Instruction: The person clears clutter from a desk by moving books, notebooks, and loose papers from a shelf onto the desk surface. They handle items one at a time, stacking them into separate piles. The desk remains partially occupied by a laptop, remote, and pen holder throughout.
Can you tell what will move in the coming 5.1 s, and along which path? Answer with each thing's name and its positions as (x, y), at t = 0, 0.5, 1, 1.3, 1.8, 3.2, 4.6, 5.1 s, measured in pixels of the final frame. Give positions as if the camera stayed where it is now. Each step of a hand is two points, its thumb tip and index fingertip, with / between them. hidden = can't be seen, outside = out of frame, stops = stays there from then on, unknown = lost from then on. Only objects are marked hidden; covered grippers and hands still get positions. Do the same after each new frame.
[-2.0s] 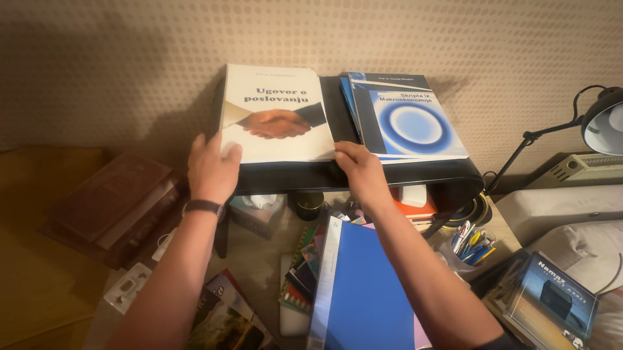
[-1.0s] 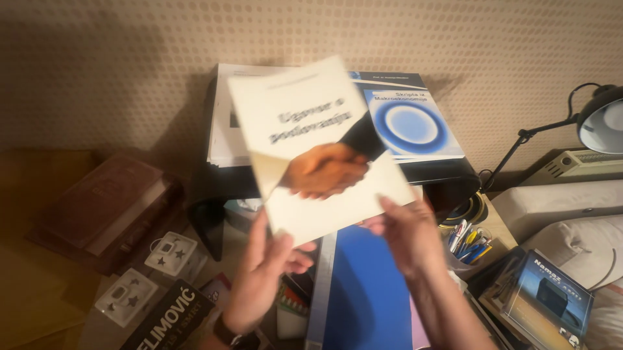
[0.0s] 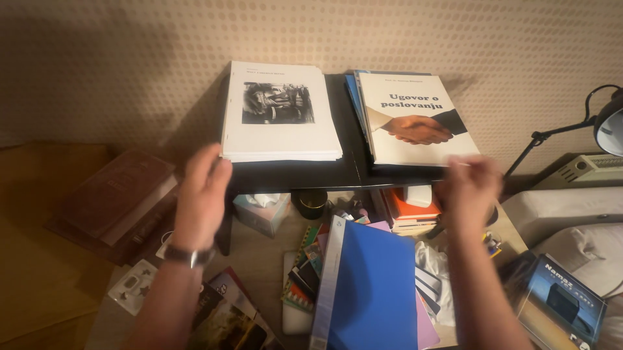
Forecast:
white booklet with black-and-white picture: (278, 108) (276, 106) (280, 131) (294, 170) (341, 247) (361, 300) stops
handwritten note sheets: hidden hidden hidden (274, 101) (274, 101) (278, 108) (279, 109) (284, 129)
left hand: (227, 159)/(220, 146) (241, 142)/(222, 138) (236, 165)/(221, 159) (292, 241)/(288, 224) (260, 242)/(256, 234) (240, 142)/(219, 131) (250, 152)/(232, 139) (235, 164)/(218, 152)
right hand: (450, 160)/(461, 166) (329, 169)/(331, 149) (351, 193)/(348, 177) (366, 221)/(362, 216) (414, 283)/(408, 260) (335, 172)/(344, 148) (339, 142)/(348, 137) (351, 174)/(353, 159)

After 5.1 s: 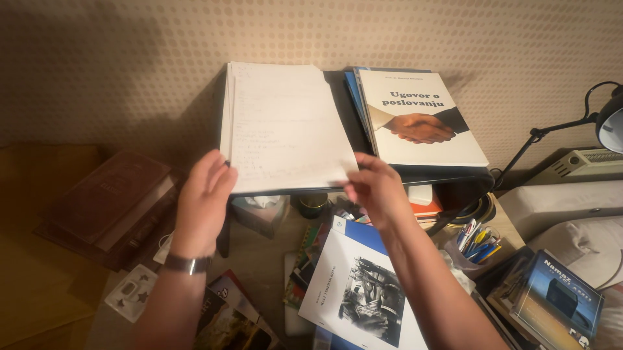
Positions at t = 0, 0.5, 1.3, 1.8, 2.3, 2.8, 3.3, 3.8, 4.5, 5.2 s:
handwritten note sheets: (288, 134) (303, 195) (350, 220) (431, 226) (422, 293) (401, 333) (392, 301) (378, 306) (364, 310) (364, 310)
white sheet with hand-drawn graph: hidden (280, 99) (258, 114) (288, 138) (293, 134) (293, 134) (293, 134) (293, 134) (297, 147) (377, 254)
left hand: (234, 168)/(215, 156) (253, 200)/(241, 195) (244, 201)/(273, 197) (254, 199)/(253, 207) (314, 264)/(323, 255) (300, 279)/(308, 267) (309, 266)/(306, 259) (240, 197)/(261, 200) (269, 191)/(271, 199) (283, 249)/(282, 244)
right hand: (352, 175)/(352, 160) (377, 235)/(369, 212) (382, 250)/(378, 228) (482, 269)/(492, 238) (461, 311)/(461, 291) (433, 334)/(433, 318) (422, 325)/(419, 328) (419, 294)/(417, 287) (352, 244)/(345, 238) (433, 285)/(425, 276)

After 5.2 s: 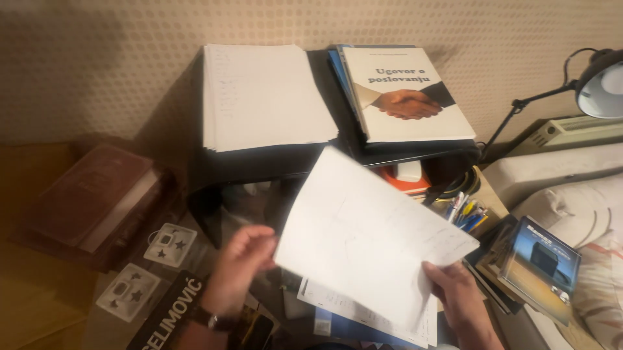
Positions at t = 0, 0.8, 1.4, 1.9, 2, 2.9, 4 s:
white sheet with hand-drawn graph: (368, 238) (356, 283) stops
white sheets with notes along the margin: (265, 97) (265, 97) (258, 97) (258, 95) (259, 95) (254, 98) (375, 265)
left hand: (273, 241)/(272, 236) (269, 239)/(275, 224) (235, 131)/(208, 123) (213, 122)/(200, 118) (205, 121)/(201, 118) (201, 137)/(192, 129) (277, 256)/(274, 247)
right hand: (424, 264)/(416, 256) (442, 273)/(446, 260) (311, 143)/(324, 120) (318, 144)/(323, 124) (319, 143)/(323, 124) (335, 158)/(346, 146) (441, 283)/(433, 273)

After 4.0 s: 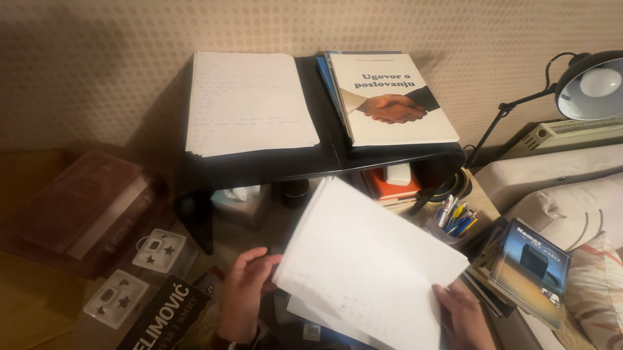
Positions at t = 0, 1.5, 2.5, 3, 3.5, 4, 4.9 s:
white sheets with notes along the margin: (368, 267) (348, 280) (348, 280) (348, 280) hidden hidden hidden
faintly handwritten sheets: (249, 102) (258, 103) (268, 164) (338, 238) (366, 284) (371, 280) (371, 280)
left hand: (271, 258)/(268, 250) (223, 122)/(201, 114) (259, 223)/(257, 208) (240, 234)/(237, 224) (289, 274)/(295, 264) (283, 259)/(280, 242) (200, 133)/(185, 144)
right hand: (436, 286)/(429, 277) (315, 150)/(320, 133) (328, 200)/(327, 206) (399, 266)/(411, 277) (435, 298)/(435, 307) (445, 290)/(456, 277) (397, 173)/(393, 175)

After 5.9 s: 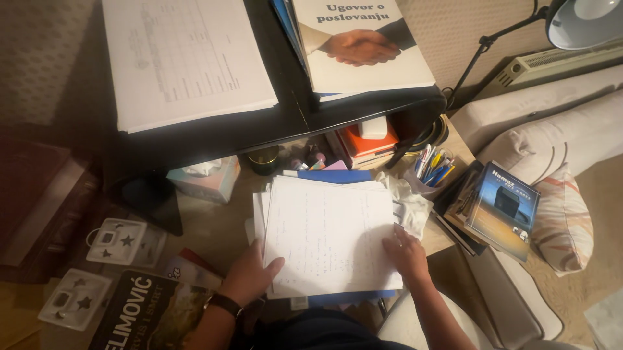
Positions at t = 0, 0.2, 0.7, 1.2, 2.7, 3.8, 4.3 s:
faintly handwritten sheets: (331, 238) (331, 238) (311, 240) (311, 240) (311, 240) hidden hidden
printed form with table: (185, 53) (185, 53) (185, 53) (170, 53) (159, 95) (339, 232) (313, 244)
printed sheets with dense paragraph: hidden hidden hidden hidden (215, 5) (189, 64) (185, 54)
left hand: (282, 257)/(264, 241) (275, 252)/(256, 236) (107, 98)/(73, 90) (148, 94)/(107, 84) (66, 181)/(51, 156) (179, 136)/(156, 100) (173, 113)/(149, 135)
right hand: (389, 239)/(392, 229) (382, 231)/(391, 219) (287, 130)/(292, 97) (259, 113)/(261, 87) (285, 128)/(289, 101) (394, 261)/(396, 240) (392, 220)/(398, 205)

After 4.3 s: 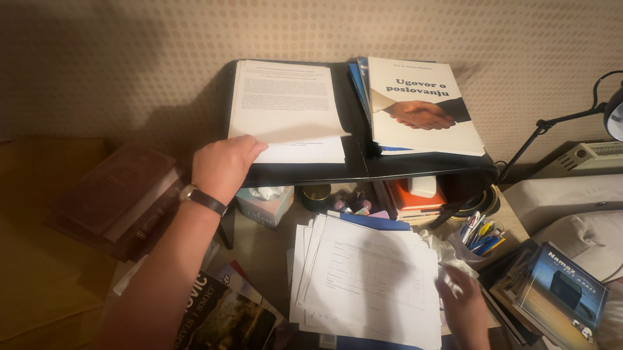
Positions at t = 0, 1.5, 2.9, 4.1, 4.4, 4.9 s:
printed sheets with dense paragraph: (285, 105) (292, 143) (288, 146) (386, 250) (375, 283) (355, 279)
printed sheet with lists and links: (300, 152) hidden (294, 204) (277, 150) (277, 143) (276, 143)
left hand: (263, 147)/(241, 160) (237, 148)/(227, 144) (247, 159)/(228, 140) (201, 207)/(193, 198) (218, 189)/(212, 185) (226, 181)/(217, 180)
right hand: (437, 283)/(445, 269) (350, 186)/(357, 170) (362, 171)/(361, 175) (453, 261)/(436, 242) (423, 276)/(419, 256) (398, 253)/(398, 238)

